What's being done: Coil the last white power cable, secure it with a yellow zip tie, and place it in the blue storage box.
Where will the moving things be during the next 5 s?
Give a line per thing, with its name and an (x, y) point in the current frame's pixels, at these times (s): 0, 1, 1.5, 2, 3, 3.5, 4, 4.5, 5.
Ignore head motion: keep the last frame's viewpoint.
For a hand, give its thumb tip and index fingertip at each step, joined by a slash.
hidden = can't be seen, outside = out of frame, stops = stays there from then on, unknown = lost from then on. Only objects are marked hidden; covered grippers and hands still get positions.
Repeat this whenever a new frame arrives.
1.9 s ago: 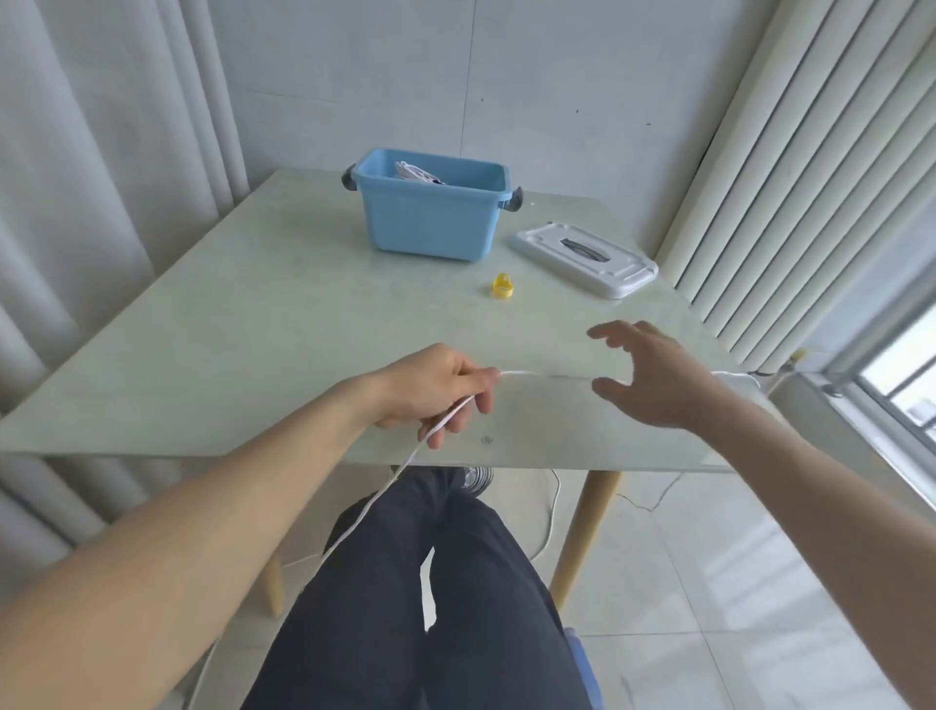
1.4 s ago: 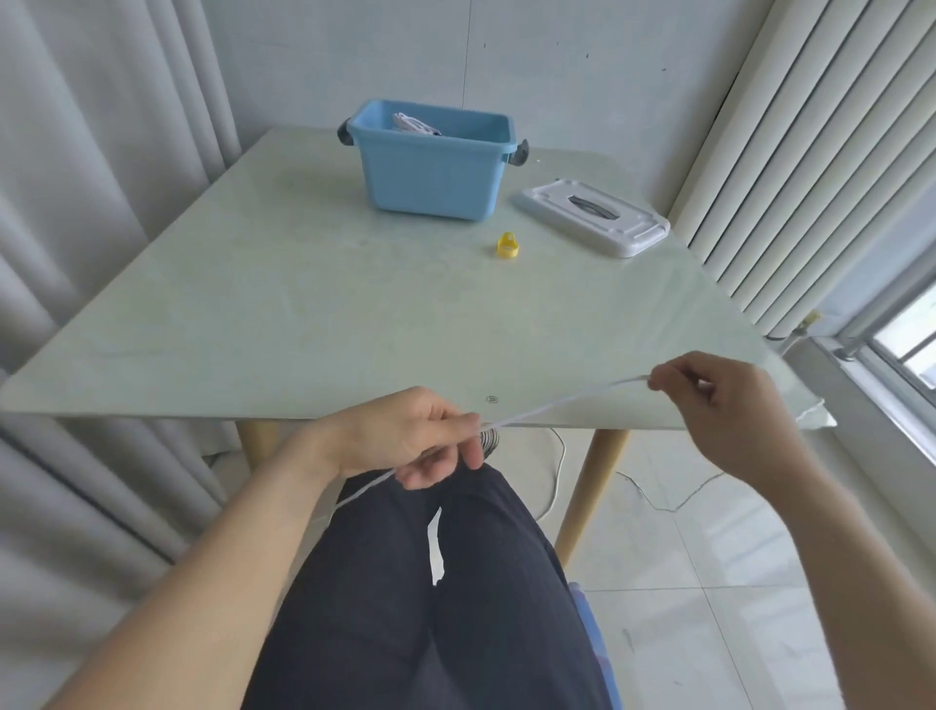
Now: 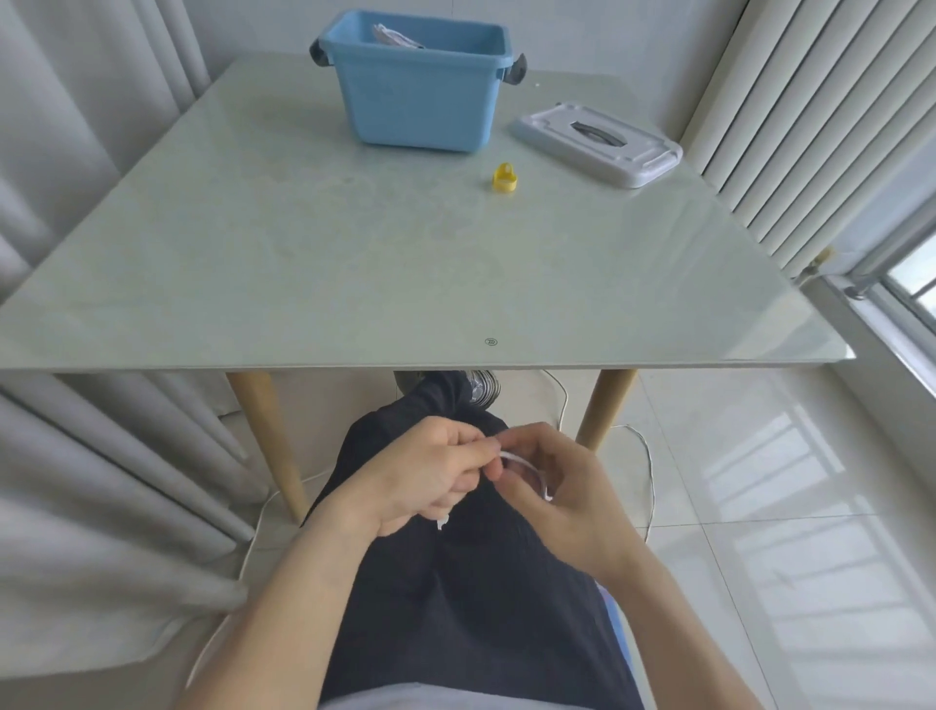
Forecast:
white power cable: (515, 460) (497, 453) (482, 416) (466, 517) (458, 435) (422, 472) (471, 494) (415, 446) (416, 455)
left hand: (500, 442)/(491, 480) (479, 441)/(477, 485) (400, 399)/(401, 407) (460, 469)/(480, 462) (422, 418)/(418, 428) (404, 418)/(413, 412) (475, 471)/(467, 503) (354, 438)/(365, 445) (379, 405)/(402, 401)
right hand: (501, 472)/(492, 454) (511, 456)/(511, 477) (575, 448)/(576, 466) (483, 515)/(490, 525) (503, 454)/(498, 467) (467, 518)/(468, 533) (494, 443)/(528, 444) (507, 445)/(517, 456) (464, 476)/(469, 498)

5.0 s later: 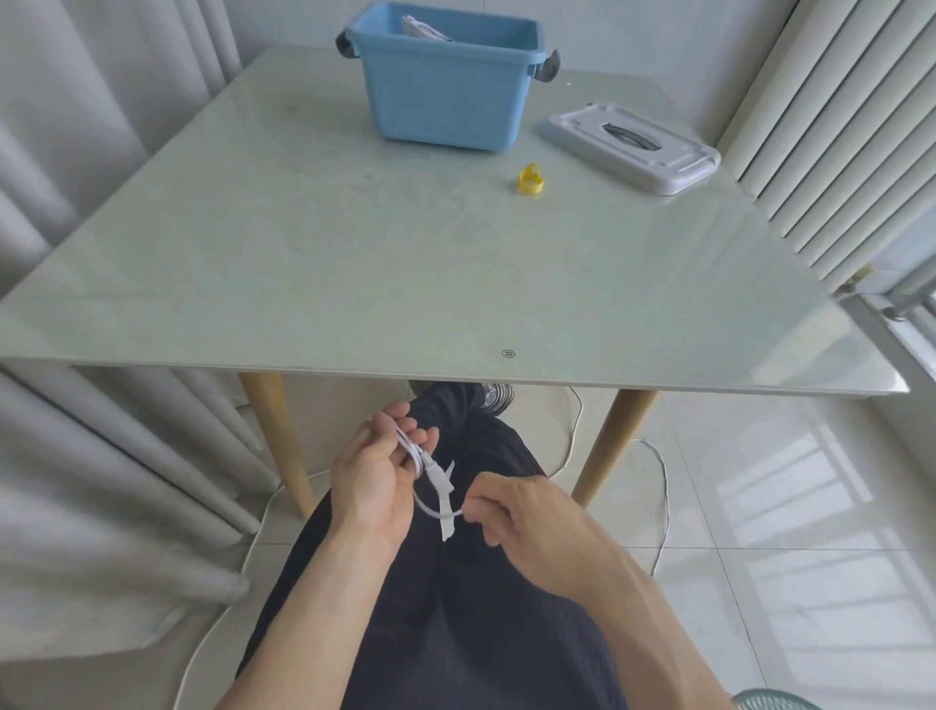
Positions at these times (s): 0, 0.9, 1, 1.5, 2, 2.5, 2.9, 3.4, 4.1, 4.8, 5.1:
white power cable: (423, 468) (467, 472) (470, 474) (493, 481) (444, 444) (418, 455) (478, 510) (474, 476) (381, 447) (444, 480) (406, 435)
left hand: (387, 413)/(412, 410) (443, 423)/(423, 467) (442, 423)/(424, 467) (478, 439)/(474, 478) (391, 418)/(389, 446) (393, 414)/(408, 419) (485, 481)/(499, 509) (448, 427)/(452, 471) (331, 416)/(354, 408) (455, 441)/(463, 453) (399, 408)/(413, 412)
right hand: (471, 495)/(476, 519) (505, 451)/(480, 462) (498, 450)/(486, 465) (484, 453)/(498, 495) (519, 456)/(524, 484) (455, 536)/(453, 552) (503, 448)/(506, 473) (490, 445)/(472, 468) (493, 497)/(495, 514) (467, 509)/(464, 518) (465, 563)/(465, 572)

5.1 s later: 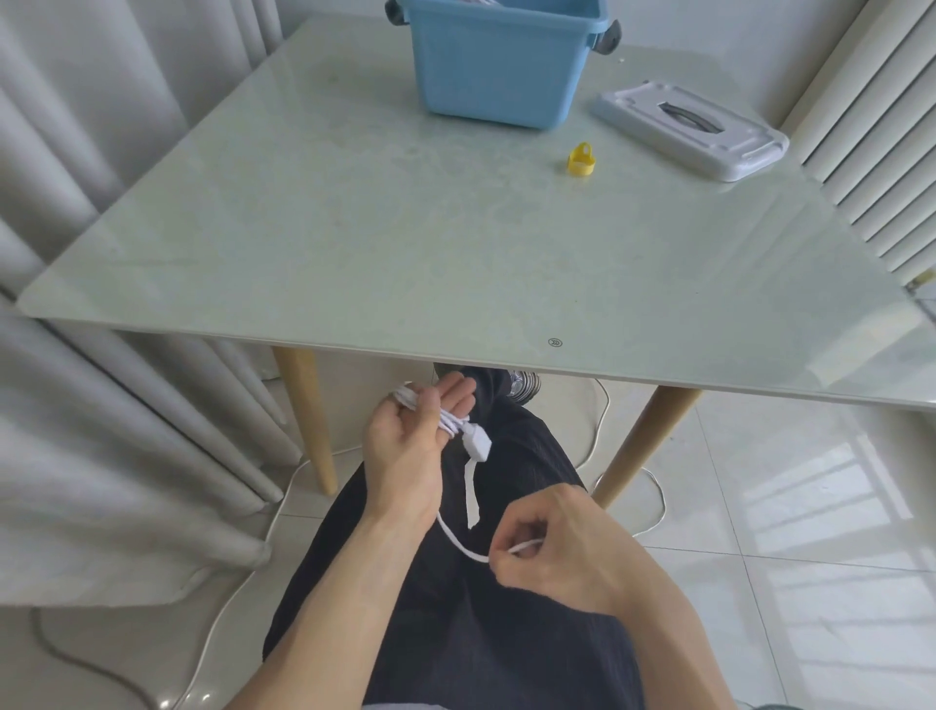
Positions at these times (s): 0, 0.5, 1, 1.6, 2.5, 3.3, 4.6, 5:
white power cable: (443, 422) (517, 484) (462, 441) (454, 437) (504, 512) (467, 436) (484, 489) (507, 488)
left hand: (436, 393)/(450, 398) (511, 423)/(491, 471) (424, 403)/(437, 405) (442, 404)/(449, 403) (536, 440)/(542, 517) (418, 394)/(425, 423) (504, 433)/(502, 493) (494, 416)/(462, 472)
right hand: (498, 556)/(498, 565) (542, 440)/(536, 483) (508, 482)/(493, 466) (495, 513)/(482, 527) (510, 472)/(559, 486) (523, 458)/(519, 476) (499, 482)/(501, 500) (522, 444)/(508, 473)

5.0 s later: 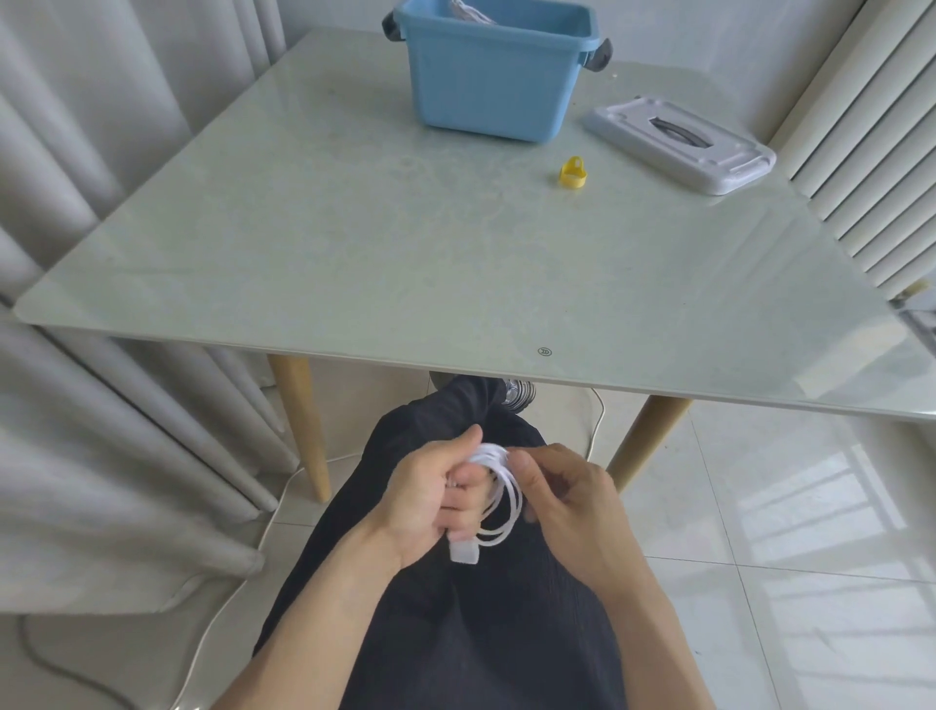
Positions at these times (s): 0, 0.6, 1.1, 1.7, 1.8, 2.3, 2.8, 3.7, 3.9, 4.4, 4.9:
white power cable: (497, 495) (432, 437) (482, 497) (491, 470) (461, 444) (449, 460) (498, 538) (483, 521) (509, 487) (546, 343) (496, 240)
left hand: (485, 424)/(453, 479) (389, 397)/(406, 406) (495, 483)/(499, 501) (464, 415)/(455, 459) (414, 403)/(419, 433) (448, 421)/(459, 437) (522, 450)/(481, 516) (501, 456)/(447, 502) (520, 424)/(465, 464) (539, 262)/(464, 309) (457, 172)/(479, 172)
right hand: (512, 451)/(498, 480) (502, 506)/(482, 503) (488, 486)/(500, 478) (536, 452)/(537, 485) (534, 463)/(534, 490) (487, 512)/(484, 528) (499, 479)/(528, 500) (638, 489)/(622, 472) (629, 485)/(603, 462) (639, 277)/(626, 294) (566, 335)/(548, 356)

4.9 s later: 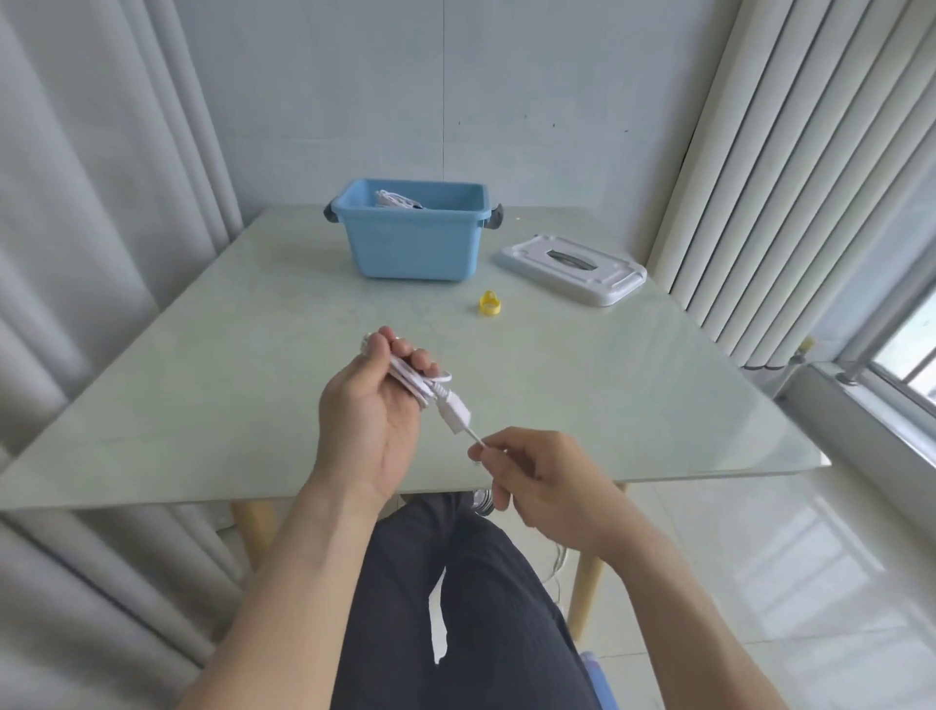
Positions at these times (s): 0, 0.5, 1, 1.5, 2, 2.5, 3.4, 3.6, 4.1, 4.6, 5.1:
white power cable: (417, 382) (440, 318) (472, 361) (424, 239) (391, 274) (375, 253) (407, 272) (396, 263) (373, 266) (390, 274) (418, 304)
left hand: (381, 337)/(396, 337) (431, 283)/(449, 303) (494, 298)/(475, 357) (391, 201)/(388, 230) (371, 245)/(381, 243) (385, 257)/(389, 251) (391, 224)/(366, 269) (353, 232)/(357, 259) (379, 250)/(370, 240) (408, 275)/(409, 268) (387, 231)/(439, 309)
right hand: (485, 449)/(475, 467) (475, 395)/(508, 427) (485, 286)/(536, 284) (478, 230)/(481, 257) (438, 295)/(436, 309) (410, 306)/(418, 319) (447, 259)/(447, 286) (436, 274)/(428, 291) (437, 324)/(436, 334) (415, 299)/(431, 313) (401, 290)/(422, 278)

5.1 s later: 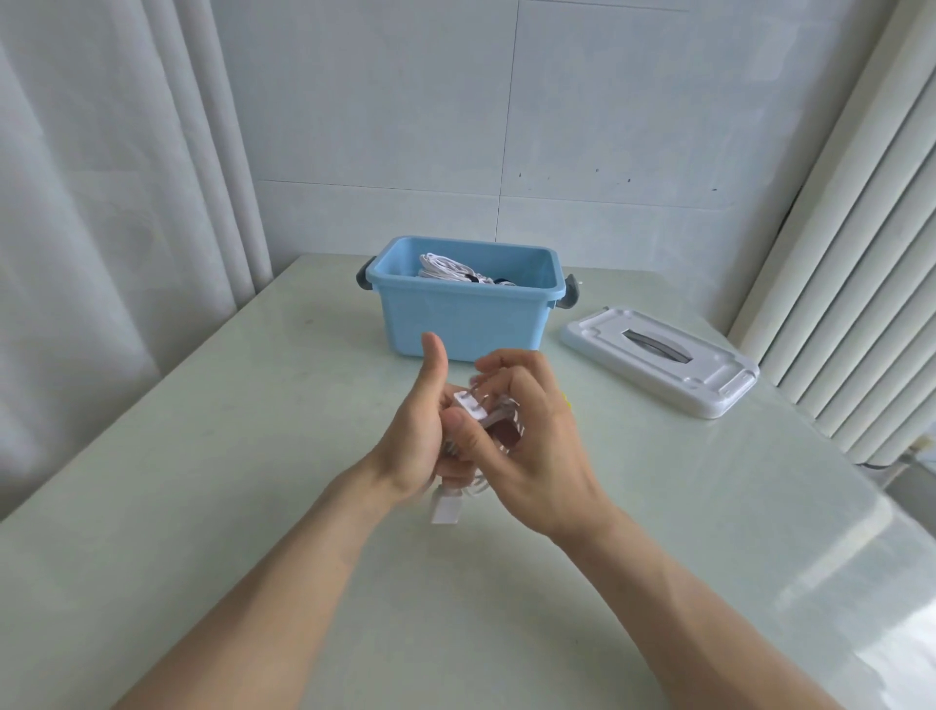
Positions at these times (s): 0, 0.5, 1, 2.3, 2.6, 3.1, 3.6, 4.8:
white power cable: (471, 436) (503, 467) (506, 433) (441, 365) (468, 387) (476, 400) (472, 405) (474, 409)
yellow cable tie: (557, 403) (557, 403) (557, 403) (499, 384) (479, 392) (504, 391) (510, 399) (497, 418)
left hand: (434, 330)/(500, 443) (545, 383)/(517, 446) (501, 410)/(497, 445) (408, 355)/(438, 373) (446, 367)/(475, 384) (498, 383)/(498, 388) (471, 375)/(483, 405) (483, 400)/(476, 410)
right hand: (448, 417)/(478, 395) (511, 372)/(511, 425) (539, 369)/(537, 395) (488, 389)/(506, 404) (484, 379)/(475, 404) (500, 396)/(502, 395) (502, 400)/(491, 399) (481, 401)/(488, 418)

